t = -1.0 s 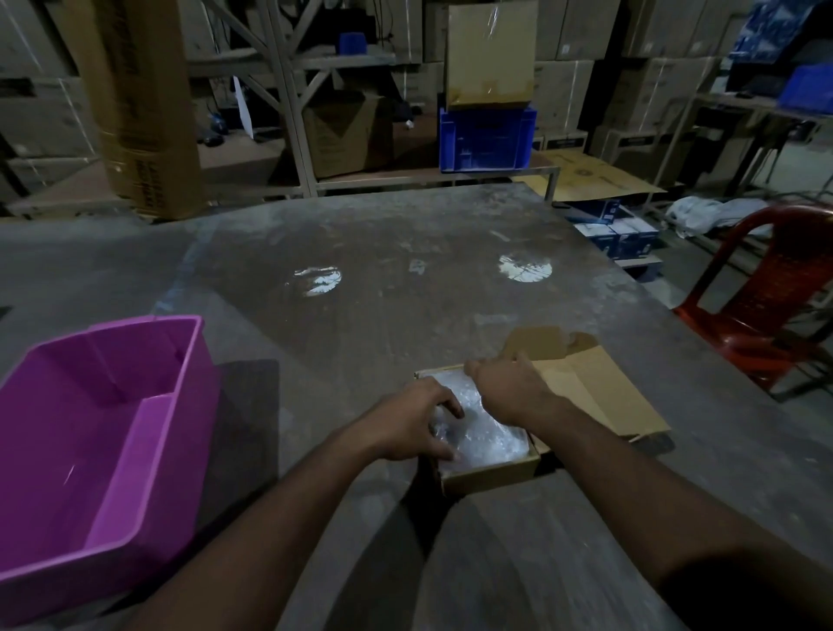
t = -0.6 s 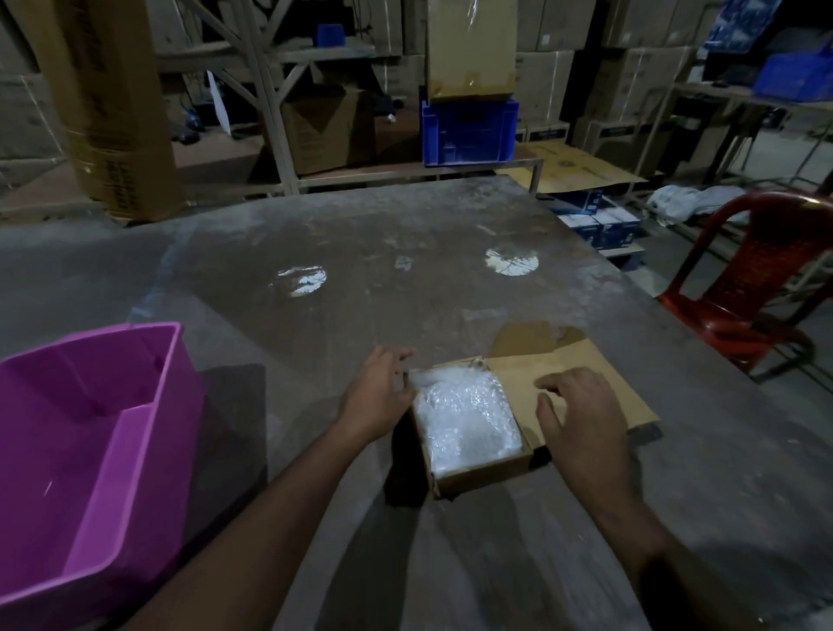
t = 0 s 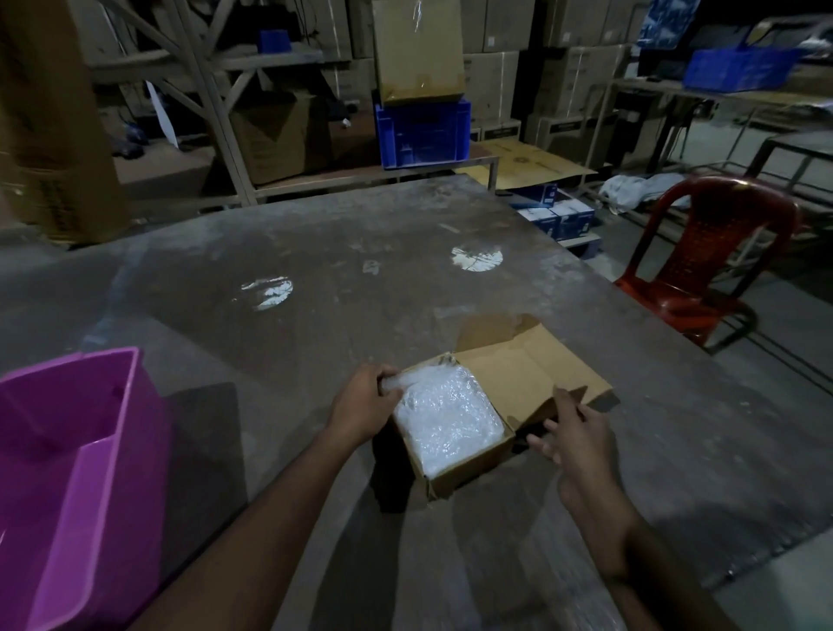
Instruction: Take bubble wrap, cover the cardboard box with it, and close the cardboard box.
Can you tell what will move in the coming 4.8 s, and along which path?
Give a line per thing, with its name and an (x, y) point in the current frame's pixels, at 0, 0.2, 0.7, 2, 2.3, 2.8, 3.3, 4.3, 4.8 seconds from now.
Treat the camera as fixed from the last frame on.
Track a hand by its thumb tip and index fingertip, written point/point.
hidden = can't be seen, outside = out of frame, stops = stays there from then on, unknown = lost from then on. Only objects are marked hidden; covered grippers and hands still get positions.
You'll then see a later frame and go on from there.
small brown cardboard box: (482, 410) (476, 408) (450, 402) (423, 418) (423, 418) (430, 424) (428, 425) (427, 432) (422, 431)
left hand: (401, 388)/(398, 372) (396, 395)/(393, 379) (379, 364)/(383, 341) (364, 393)/(370, 396) (337, 354)/(363, 351) (397, 369)/(399, 385) (384, 395)/(378, 410) (384, 415)/(374, 401) (378, 425)/(356, 395)
right hand: (557, 385)/(552, 402) (543, 373)/(545, 385) (474, 435)/(505, 395) (477, 462)/(478, 404) (479, 454)/(479, 408) (479, 449)/(498, 421) (482, 403)/(466, 401) (481, 425)/(493, 418) (452, 449)/(484, 424)

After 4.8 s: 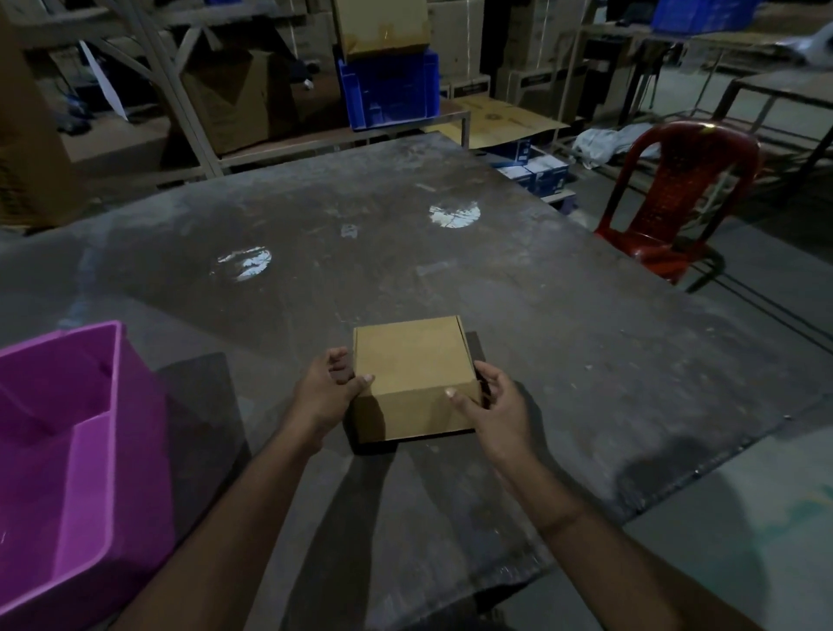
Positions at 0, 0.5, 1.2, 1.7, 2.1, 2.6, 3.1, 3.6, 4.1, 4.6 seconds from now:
small brown cardboard box: (414, 377) (414, 381) (419, 381) (417, 380) (415, 378) (412, 370) (410, 366) (416, 360) (410, 360) (408, 356)
left hand: (372, 376)/(347, 351) (375, 388)/(363, 397) (369, 420)/(357, 421) (368, 420)/(346, 398) (384, 432)/(364, 358) (385, 424)/(372, 350) (381, 422)/(372, 357) (356, 373)/(345, 364) (385, 367)/(362, 352) (405, 395)/(385, 371)
right hand: (443, 389)/(472, 365) (463, 409)/(473, 395) (472, 402)/(479, 384) (472, 405)/(480, 381) (469, 419)/(465, 340) (457, 413)/(444, 347) (458, 405)/(447, 354) (442, 386)/(446, 375) (434, 397)/(453, 341) (435, 397)/(418, 354)

